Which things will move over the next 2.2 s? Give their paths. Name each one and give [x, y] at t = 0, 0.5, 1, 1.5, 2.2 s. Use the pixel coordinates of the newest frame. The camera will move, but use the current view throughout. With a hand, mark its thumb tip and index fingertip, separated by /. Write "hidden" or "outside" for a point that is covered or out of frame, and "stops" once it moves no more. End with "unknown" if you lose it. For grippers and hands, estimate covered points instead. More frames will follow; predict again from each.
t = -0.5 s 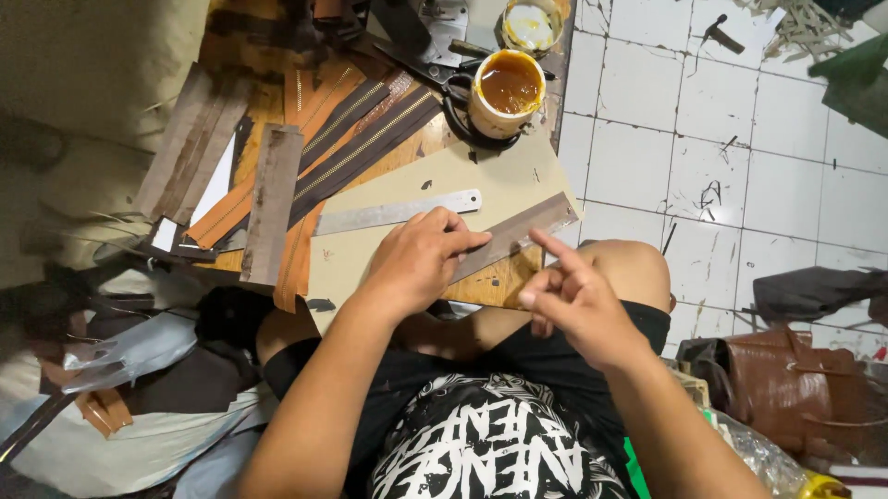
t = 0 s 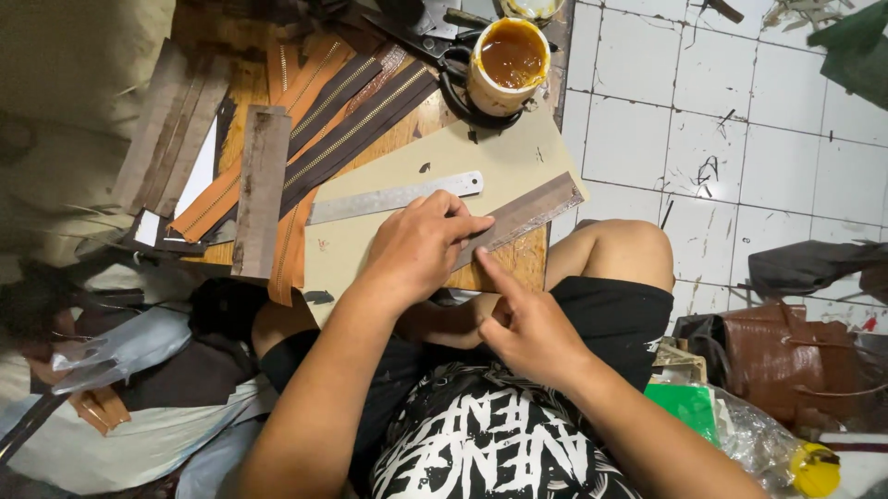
brown leather strip: [516, 218] [515, 220] [515, 223] [500, 221] [485, 280]
left hand: [458, 242]/[482, 232] [458, 245]/[482, 233] [446, 240]/[482, 234] [457, 246]/[473, 229] [447, 252]/[455, 256]
right hand: [486, 322]/[482, 250] [464, 334]/[454, 264] [468, 332]/[455, 275] [488, 326]/[471, 283] [503, 287]/[497, 237]

